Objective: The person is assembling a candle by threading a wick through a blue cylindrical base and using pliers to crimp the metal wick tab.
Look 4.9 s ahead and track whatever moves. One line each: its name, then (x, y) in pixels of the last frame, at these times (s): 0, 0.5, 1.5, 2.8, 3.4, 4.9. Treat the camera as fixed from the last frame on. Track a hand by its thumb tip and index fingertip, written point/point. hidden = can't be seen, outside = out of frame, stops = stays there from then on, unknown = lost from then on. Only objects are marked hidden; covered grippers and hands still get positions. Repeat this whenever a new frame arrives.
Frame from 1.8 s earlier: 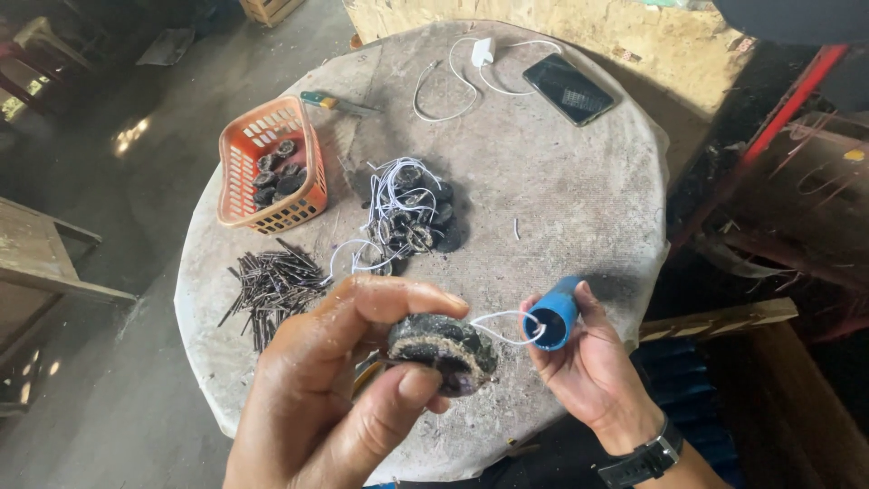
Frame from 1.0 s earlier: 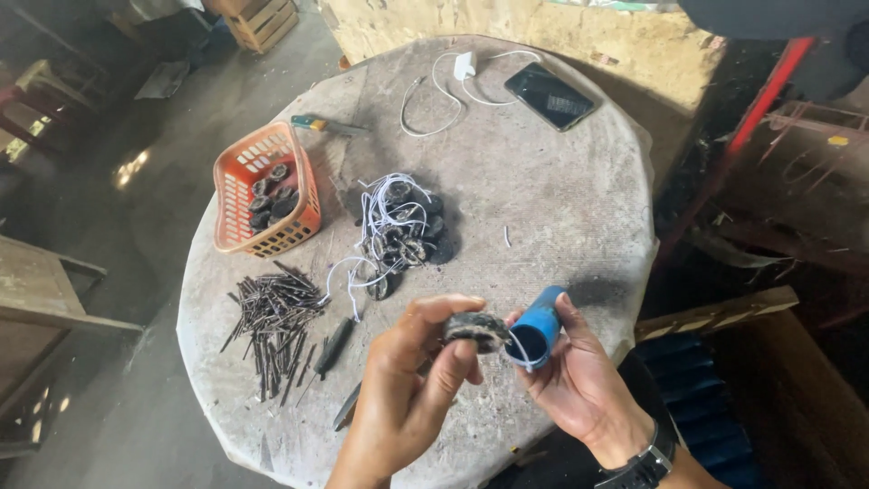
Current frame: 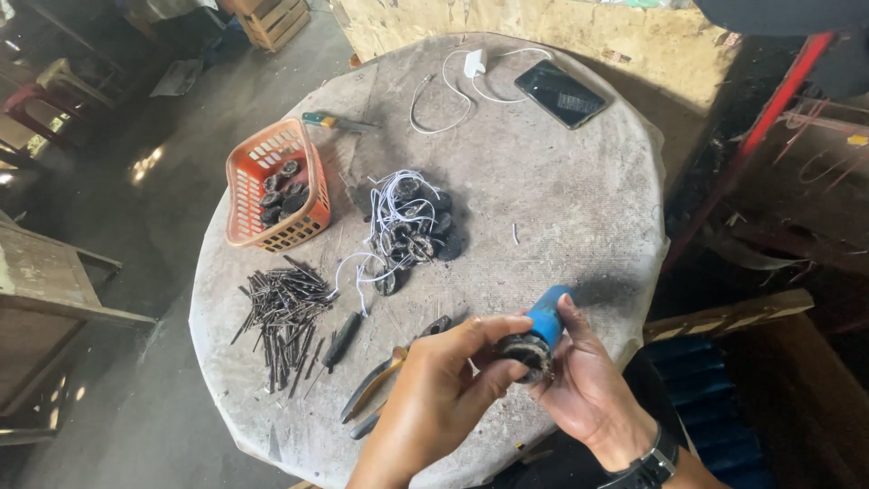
blue plastic tube: (546, 321) (546, 321) (569, 313) (535, 292) (517, 313) (470, 347)
black round cap with white string: (521, 356) (521, 344) (516, 364) (502, 347) (490, 357) (454, 381)
left hand: (524, 368)/(532, 329) (521, 350)/(515, 309) (513, 362)/(499, 329) (492, 367)/(475, 354) (438, 343)/(434, 323) (473, 307)/(471, 299)
right hand: (563, 296)/(523, 313) (565, 299)/(531, 309) (565, 319)/(527, 328) (521, 350)/(548, 327) (506, 369)/(492, 336) (493, 318)/(490, 305)

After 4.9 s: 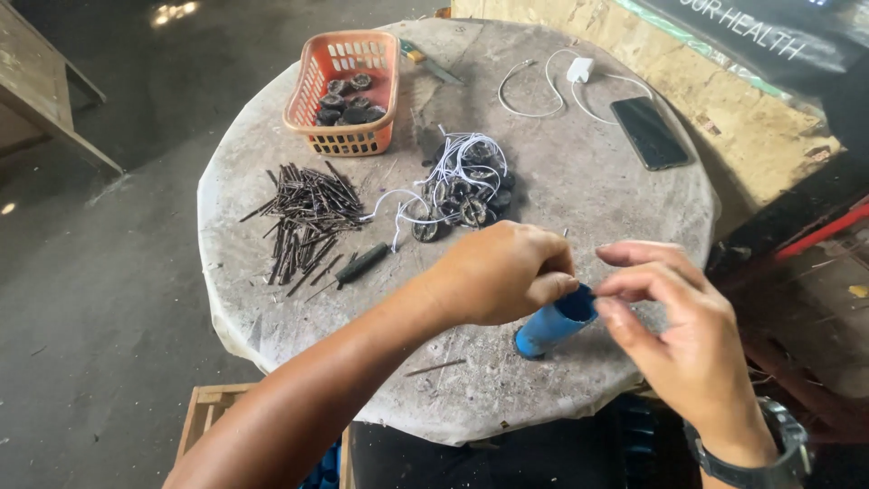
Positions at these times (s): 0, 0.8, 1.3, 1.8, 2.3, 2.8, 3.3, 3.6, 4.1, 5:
blue plastic tube: (554, 322) (530, 332) (544, 323) (564, 325) (568, 322) (576, 308) (566, 312) (566, 303) (559, 300) (565, 291)
black round cap with white string: (524, 346) (496, 349) (514, 333) hidden hidden hidden hidden hidden hidden hidden
thin dark metal rod: (434, 367) hidden hidden (557, 336) (563, 333) (557, 324) (551, 315) (552, 307) (547, 322) (572, 310)
left hand: (574, 287)/(563, 279) (479, 323)/(466, 329) (471, 340)/(471, 328) (555, 339)/(552, 337) (554, 348)/(565, 343) (546, 323)/(541, 316) (534, 326)/(535, 351) (536, 325)/(525, 352) (536, 335)/(524, 351) (555, 314)/(536, 341)
right hand: (601, 304)/(601, 290) (561, 313)/(565, 314) (575, 318)/(579, 312) (581, 319)/(586, 315) (584, 314)/(594, 316) (581, 297)/(586, 304) (579, 292)/(579, 302) (577, 319)/(572, 293) (554, 327)/(563, 296) (574, 320)/(584, 275)

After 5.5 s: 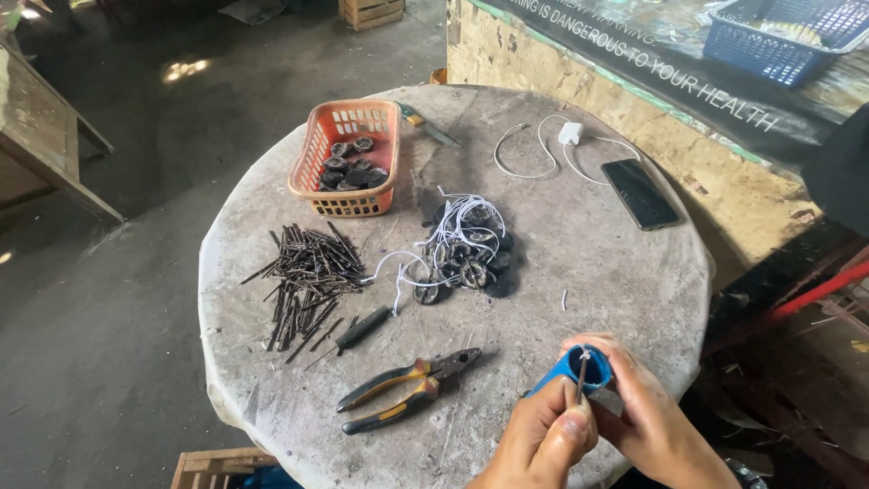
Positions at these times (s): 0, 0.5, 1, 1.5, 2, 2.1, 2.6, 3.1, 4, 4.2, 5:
blue plastic tube: (573, 374) (578, 377) (579, 391) (594, 391) (576, 395) (579, 398) (572, 399) (570, 402) (566, 401) (565, 401) (548, 405)
black round cap with white string: hidden hidden hidden hidden (510, 413) (510, 413) (506, 409) (505, 413) (500, 409) (498, 409) (488, 412)
thin dark metal rod: (581, 380) (589, 386) (583, 393) (590, 392) (621, 399) (635, 405) (641, 414) (639, 417) (631, 420) (631, 420) (609, 425)
left hand: (583, 409)/(570, 433) (604, 426)/(593, 430) (591, 434)/(563, 396) (584, 427)/(593, 334) (630, 447)/(595, 345) (643, 456)/(601, 352) (652, 468)/(605, 367) (643, 469)/(604, 375) (625, 473)/(595, 369) (625, 475)/(595, 373) (598, 481)/(585, 381)
right hand: (574, 401)/(570, 349) (581, 397)/(580, 349) (572, 418)/(587, 349) (634, 377)/(612, 334) (632, 370)/(635, 364) (649, 379)/(656, 382) (653, 381)/(653, 395) (652, 390)/(653, 389) (646, 383)/(651, 382) (646, 381)/(648, 381) (629, 378)/(631, 382)

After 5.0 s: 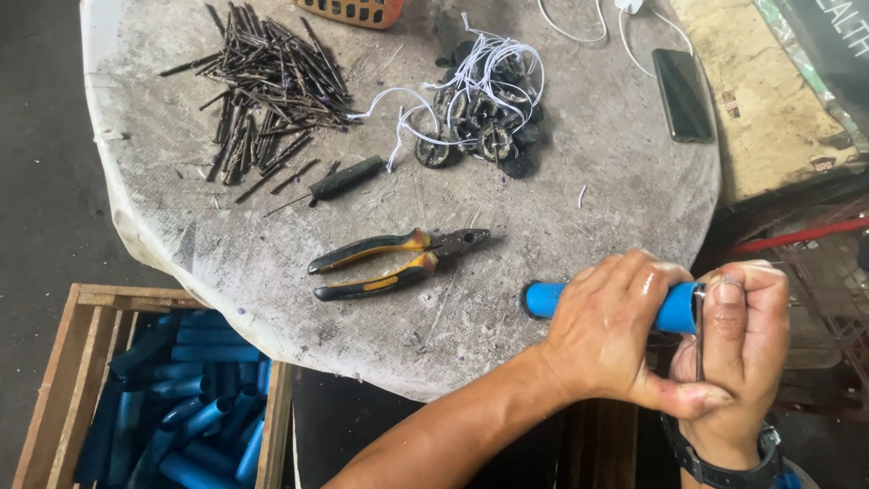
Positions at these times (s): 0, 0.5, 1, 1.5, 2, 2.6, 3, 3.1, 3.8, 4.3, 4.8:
blue plastic tube: (614, 303) (613, 313) (622, 305) (649, 287) (647, 289) (666, 292) (673, 288) (679, 286) (711, 289) (743, 289) (731, 293)
black round cap with white string: (528, 299) (528, 308) (529, 317) (556, 313) (584, 308) (610, 309) (629, 302) (637, 299) hidden hidden hidden
thin dark metal rod: (699, 337) (693, 347) (695, 322) (685, 275) (687, 298) (692, 301) (695, 296) (696, 301) (722, 325) (750, 318) (734, 317)
pliers with black and yellow handles: (411, 254) (411, 254) (411, 254) (411, 254) (402, 242) (532, 225) (540, 249) (530, 248) (561, 254) (535, 264) (528, 275)
left hand: (717, 403)/(679, 284) (712, 418)/(679, 291) (727, 396)/(673, 275) (705, 379)/(654, 238) (407, 281)/(386, 261) (535, 301)/(578, 251) (564, 332)/(558, 292) (549, 328)/(541, 299) (549, 300)/(599, 270) (517, 313)/(582, 221) (511, 340)/(557, 248)
right hand: (734, 288)/(719, 293) (734, 300)/(717, 300) (737, 300)/(730, 283) (691, 315)/(676, 291) (691, 337)/(677, 312) (694, 348)/(683, 319) (700, 341)/(684, 316) (700, 344)/(684, 315) (744, 379)/(695, 316) (777, 365)/(723, 328) (766, 368)/(705, 243)

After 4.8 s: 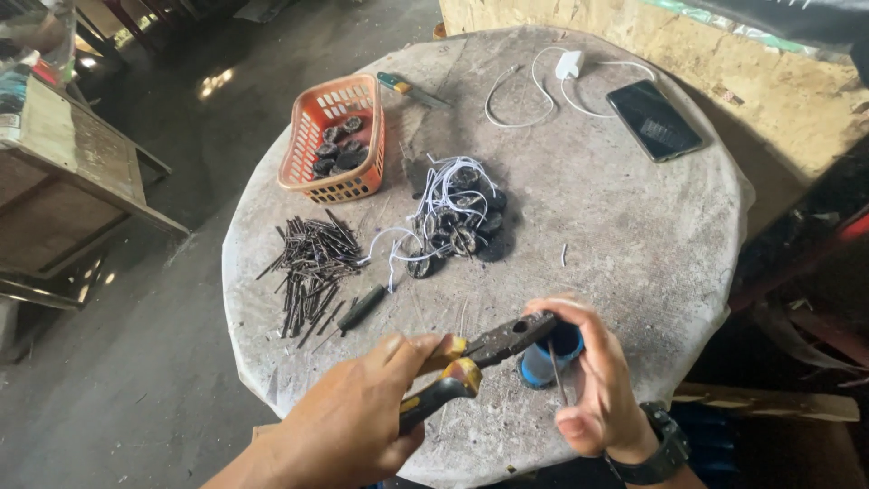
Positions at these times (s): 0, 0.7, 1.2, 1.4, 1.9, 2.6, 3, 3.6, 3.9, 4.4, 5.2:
blue plastic tube: (550, 353) (564, 357) (556, 353) (561, 351) (576, 340) (588, 331) (581, 329) (568, 317) (553, 325) (541, 337) (533, 339)
thin dark metal rod: (558, 375) (556, 384) (545, 380) (546, 378) (560, 371) (573, 347) (566, 345) (559, 346) (551, 350) (558, 350) (542, 358)
pliers with black and yellow handles: (459, 365) (458, 385) (451, 385) (451, 385) (454, 395) (470, 392) (466, 384) (470, 375) (465, 382) (464, 388) (452, 392)
left hand: (413, 428)/(445, 343) (410, 458)/(447, 366) (408, 461)/(438, 365) (421, 452)/(448, 374) (462, 437)/(441, 367) (478, 440)/(460, 366) (467, 420)/(455, 355) (457, 427)/(458, 351) (460, 432)/(450, 362) (457, 445)/(450, 371) (447, 452)/(443, 373)
right hand: (567, 420)/(542, 311) (561, 433)/(542, 328) (546, 422)/(529, 321) (544, 416)/(543, 322) (554, 410)/(553, 312) (585, 387)/(572, 293) (574, 380)/(565, 299) (563, 382)/(550, 340) (564, 383)/(548, 340) (584, 374)/(542, 344) (561, 387)/(528, 354)

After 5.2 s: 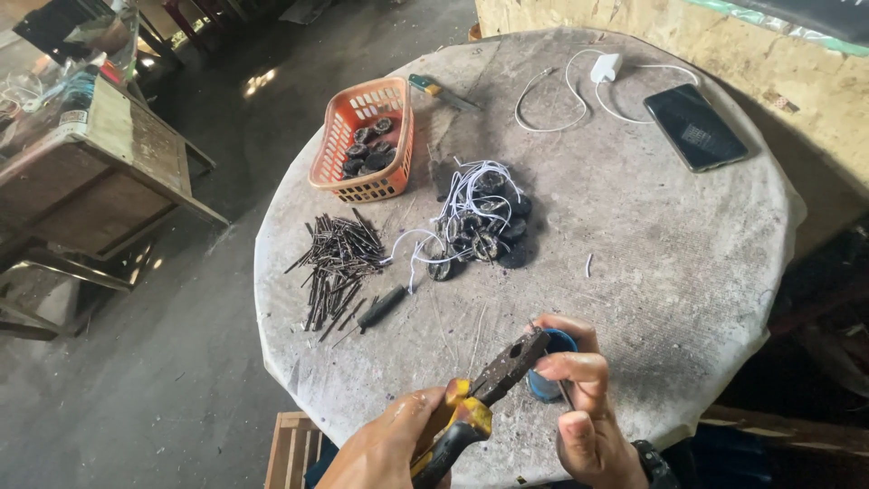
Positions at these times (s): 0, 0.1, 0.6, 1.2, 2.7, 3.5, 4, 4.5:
blue plastic tube: (551, 361) (550, 364) (552, 379) (546, 384) (514, 404) (509, 392) (521, 401) (524, 393)
thin dark metal rod: (559, 382) (558, 383) (548, 388) (542, 392) (502, 423) (500, 410) (513, 417) (517, 406)
pliers with black and yellow handles: (467, 406) (465, 412) (458, 421) (456, 433) (433, 468) (438, 470) (422, 439) (412, 419)
left hand: (458, 467)/(459, 386) outside/(461, 382) outside/(451, 394) (472, 481)/(451, 408) outside/(417, 446) outside/(422, 436) (402, 462)/(429, 427) (413, 475)/(427, 455)
right hand: (577, 414)/(545, 375) (579, 411)/(545, 377) (560, 425)/(557, 363) (550, 432)/(541, 362) (489, 462)/(490, 370) (484, 453)/(492, 371) (491, 473)/(515, 369) (506, 461)/(516, 342)

